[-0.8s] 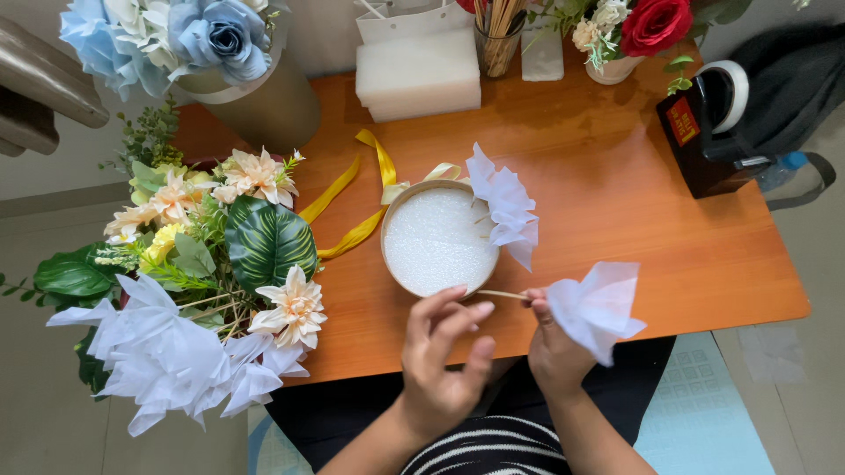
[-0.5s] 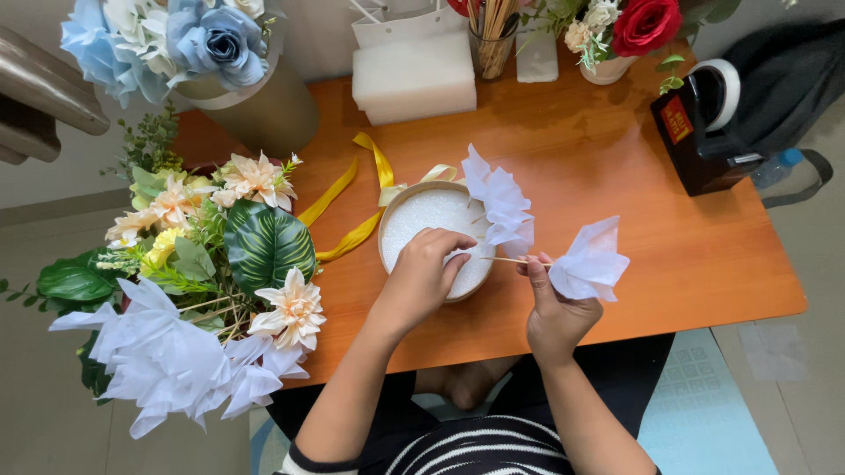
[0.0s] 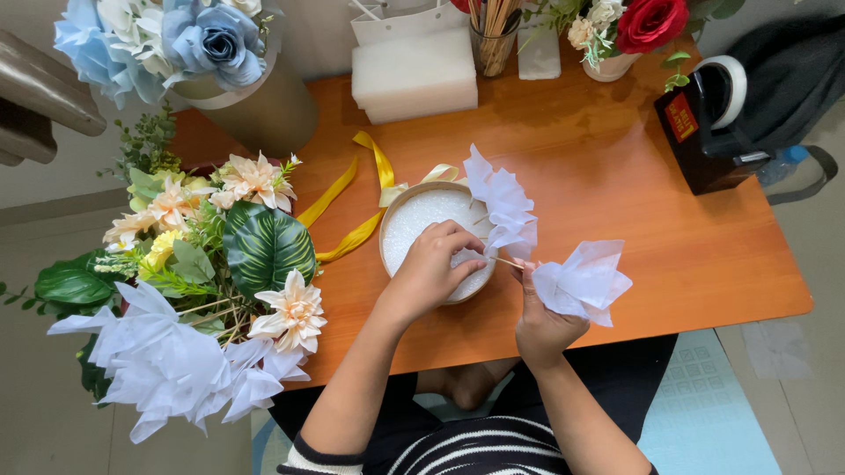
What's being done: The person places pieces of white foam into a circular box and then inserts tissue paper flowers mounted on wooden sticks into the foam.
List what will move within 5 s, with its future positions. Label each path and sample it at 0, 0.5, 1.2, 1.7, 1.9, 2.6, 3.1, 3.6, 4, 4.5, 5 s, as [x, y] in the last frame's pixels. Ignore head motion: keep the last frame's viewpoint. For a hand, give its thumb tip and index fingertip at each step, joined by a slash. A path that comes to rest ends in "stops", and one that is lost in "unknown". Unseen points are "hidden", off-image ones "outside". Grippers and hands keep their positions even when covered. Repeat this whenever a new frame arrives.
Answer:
white tissue paper flower on wooden stick: [581, 282] [575, 279] [540, 264] [532, 270] [521, 269] [515, 258] [505, 253] [509, 253] [513, 257] [516, 259] [512, 251]
left hand: [479, 264]/[483, 255] [482, 262]/[486, 256] [486, 257]/[490, 256] [487, 258]/[487, 257] [480, 255]/[491, 256] [491, 253]/[493, 252] [472, 250]/[490, 251] [476, 254]/[494, 250] [470, 245]/[484, 236] [493, 252]/[491, 249] [515, 248]/[478, 217]
right hand: [523, 264]/[534, 262] [513, 261]/[525, 262] [490, 258]/[504, 257] [506, 276]/[526, 269] [503, 273]/[519, 265] [495, 263]/[505, 270] [489, 259]/[502, 269] [487, 262]/[504, 266] [505, 305]/[528, 255] [524, 266]/[522, 267] [535, 259]/[534, 240]

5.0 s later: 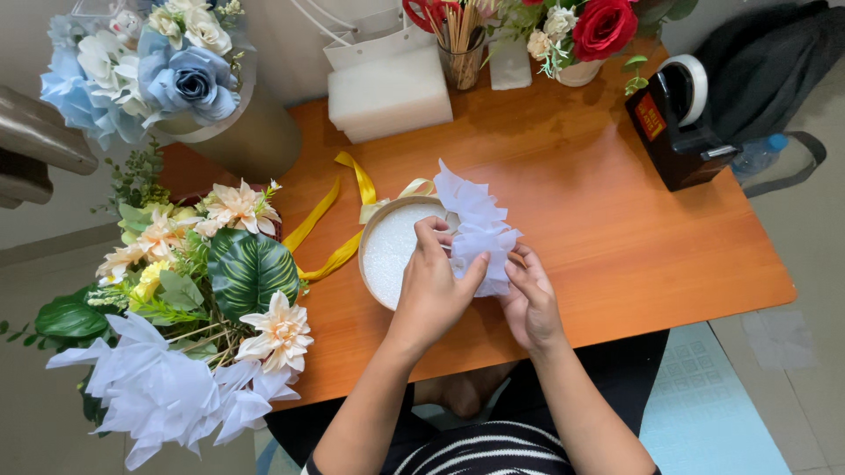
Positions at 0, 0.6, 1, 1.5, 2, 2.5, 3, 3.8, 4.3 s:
white tissue paper flower on wooden stick: [483, 259] [489, 269] [482, 273] [483, 280] [489, 283] [491, 280] [490, 276] [485, 271] [485, 268]
left hand: [482, 256]/[445, 228] [467, 255]/[488, 238] [458, 259]/[482, 252] [464, 270]/[490, 262] [480, 268]/[473, 256] [476, 261]/[478, 250] [475, 282]/[481, 255] [480, 258]/[488, 246] [441, 226]/[439, 198]
right hand: [508, 264]/[508, 246] [492, 270]/[499, 249] [496, 265]/[490, 273] [495, 271]/[487, 280] [519, 288]/[493, 265] [493, 304]/[490, 281] [476, 298]/[488, 301] [480, 269]/[480, 271] [527, 294]/[549, 259]

